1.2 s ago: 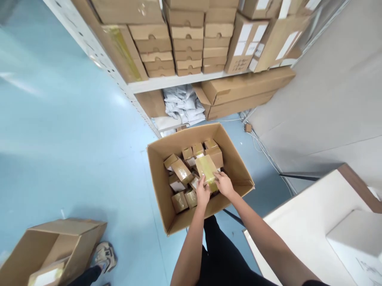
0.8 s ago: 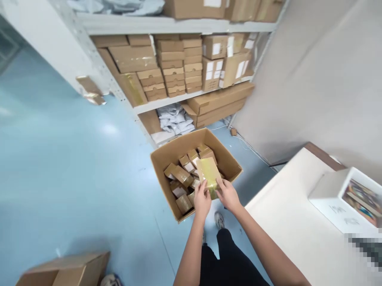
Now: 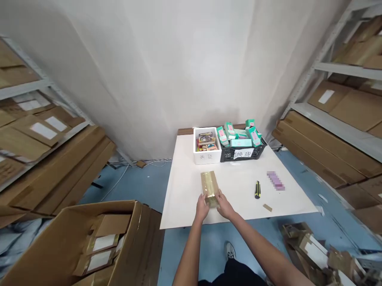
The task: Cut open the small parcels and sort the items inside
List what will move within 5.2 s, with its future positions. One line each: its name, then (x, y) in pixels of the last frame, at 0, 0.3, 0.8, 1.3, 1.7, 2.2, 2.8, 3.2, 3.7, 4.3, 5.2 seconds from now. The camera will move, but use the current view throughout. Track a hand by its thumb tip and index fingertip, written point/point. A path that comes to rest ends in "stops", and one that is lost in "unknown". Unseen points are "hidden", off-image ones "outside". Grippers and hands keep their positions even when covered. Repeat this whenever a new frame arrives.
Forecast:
small taped cardboard parcel: (209, 188) (224, 187) (230, 184) (226, 184) (223, 185) (216, 188) (217, 189) (216, 188) (220, 188) (213, 187) (213, 186)
black and yellow utility knife: (258, 189) (258, 189) (258, 189) (258, 189) (257, 188) (255, 191) (218, 177) (218, 182) (238, 211) (228, 179) (231, 190)
left hand: (207, 204)/(207, 193) (214, 200)/(212, 190) (227, 194)/(225, 183) unknown
right hand: (219, 207)/(213, 193) (231, 206)/(227, 191) (249, 203)/(247, 190) (252, 205)/(253, 195) (259, 196)/(261, 191) (254, 190)/(256, 188) (221, 180)/(218, 172) (218, 190)/(216, 180) (240, 215)/(235, 206) (225, 180)/(230, 177) (229, 188)/(233, 196)

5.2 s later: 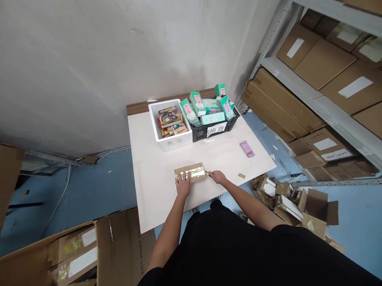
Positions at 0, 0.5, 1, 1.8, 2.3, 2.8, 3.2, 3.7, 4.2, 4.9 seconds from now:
small taped cardboard parcel: (190, 174) (192, 173) (197, 172) (191, 173) (191, 174) (194, 172) (200, 170) (184, 176) (168, 184) (190, 179)
black and yellow utility knife: (209, 173) (206, 173) (213, 171) (210, 166) (211, 170) (210, 169) (211, 167) (196, 177) (178, 187) (181, 168)
left hand: (192, 181)/(190, 173) (182, 176)/(179, 170) (192, 179)/(198, 170) (194, 179)/(191, 171) (194, 181)/(193, 172) (191, 176)/(187, 171) (193, 187)/(195, 176) (177, 198)/(178, 181) (167, 195)/(161, 176) (192, 189)/(180, 171)
right hand: (206, 173)/(212, 179) (197, 173)/(205, 171) (205, 174)/(212, 171) (207, 162)/(210, 171) (208, 170)/(214, 176) (204, 167)/(209, 167) (208, 161)/(210, 165) (194, 169)/(194, 173) (174, 179)/(176, 183) (186, 171)/(183, 163)

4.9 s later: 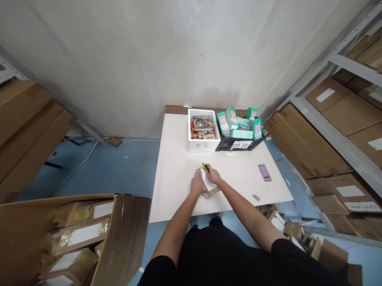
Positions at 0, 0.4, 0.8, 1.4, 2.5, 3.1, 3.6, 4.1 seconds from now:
small taped cardboard parcel: (207, 182) (208, 181) (210, 179) (215, 176) (223, 175) stops
black and yellow utility knife: (206, 168) (208, 172) (221, 192) (221, 176) (243, 180) (236, 168) (241, 171) (242, 177)
left hand: (207, 193)/(200, 172) (210, 192)/(203, 173) (211, 192)/(203, 172) (220, 188)/(211, 171) (228, 184)/(218, 172) (229, 183)/(219, 173) (227, 180)/(222, 172) (226, 180)/(222, 171)
right hand: (208, 173)/(206, 165) (210, 178)/(207, 169) (225, 199)/(219, 189) (223, 178)/(219, 171) (246, 183)/(241, 176) (232, 175)/(236, 166) (239, 168)/(238, 169) (237, 172)/(241, 178)

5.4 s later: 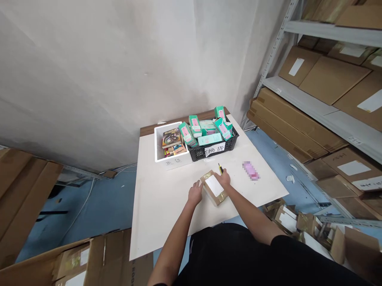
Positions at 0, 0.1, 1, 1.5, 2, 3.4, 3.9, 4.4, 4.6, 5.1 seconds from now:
small taped cardboard parcel: (214, 188) (215, 187) (205, 186) (205, 186) (205, 186) (203, 192) (207, 192) (205, 192) (209, 192) (206, 191)
black and yellow utility knife: (221, 169) (226, 174) (224, 182) (222, 181) (224, 185) (234, 186) stops
left hand: (200, 195)/(204, 184) (204, 196)/(212, 183) (208, 196)/(206, 187) (207, 194)/(205, 185) (207, 194)/(204, 186) (201, 193)/(191, 188) (196, 192)/(198, 198) (192, 194)/(188, 191) (200, 197)/(200, 190) (209, 210)/(208, 207)
right hand: (215, 173)/(221, 172) (220, 179)/(226, 178) (222, 179)/(226, 187) (220, 179)/(224, 187) (222, 183)/(226, 190) (205, 184)/(210, 178) (207, 183)/(211, 175) (214, 188)/(214, 175) (218, 188)/(216, 178) (211, 184)/(206, 174)

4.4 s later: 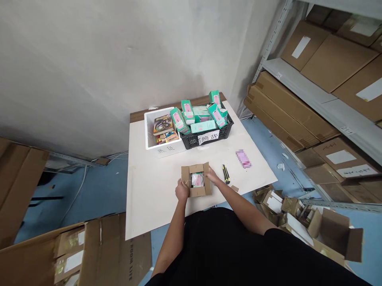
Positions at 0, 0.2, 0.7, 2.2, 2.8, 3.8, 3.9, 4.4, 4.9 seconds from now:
small taped cardboard parcel: (197, 180) (201, 180) (198, 178) (200, 173) (183, 175) (162, 186) stops
green and pink product box: (198, 180) (198, 180) (198, 180) (200, 174) (194, 162) (203, 171) stops
left hand: (184, 182)/(181, 178) (192, 184)/(192, 177) (201, 196)/(200, 193) (204, 190)/(204, 190) (185, 192)/(185, 193) (203, 173)/(203, 165) (201, 168)/(201, 164) (202, 169)/(201, 164) (201, 177)/(201, 164)
right hand: (206, 175)/(207, 163) (210, 176)/(209, 166) (204, 172)/(199, 162) (197, 172)/(200, 167) (198, 159)/(196, 150) (206, 179)/(206, 168) (205, 177)/(206, 167) (207, 168)/(204, 163) (201, 176)/(203, 168)

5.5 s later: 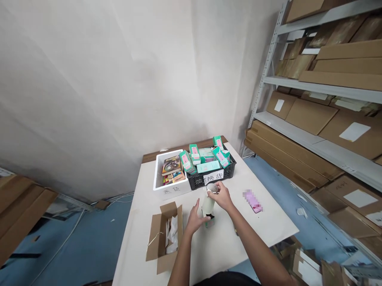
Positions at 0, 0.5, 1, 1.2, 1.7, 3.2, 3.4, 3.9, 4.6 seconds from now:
green and pink product box: (208, 218) (211, 226) (211, 226) (211, 226) (211, 226) (209, 220) (212, 221) (212, 221) (208, 217)
pale cream tumbler with shiny lid: (209, 201) (196, 205) (199, 199) (200, 199) (201, 198) (206, 202) (204, 205) (205, 208) (206, 216)
left hand: (207, 219)/(199, 200) (201, 201)/(192, 191) (201, 190)/(185, 174) (205, 192)/(185, 174) (203, 192)/(184, 175) (207, 198)/(197, 188) (204, 204)/(196, 192) (206, 207)/(199, 196) (207, 218)/(203, 207)
right hand: (208, 192)/(213, 189) (199, 210)/(198, 189) (199, 214)/(206, 185) (199, 218)/(207, 186) (200, 217)/(211, 186) (213, 211)/(212, 217) stops

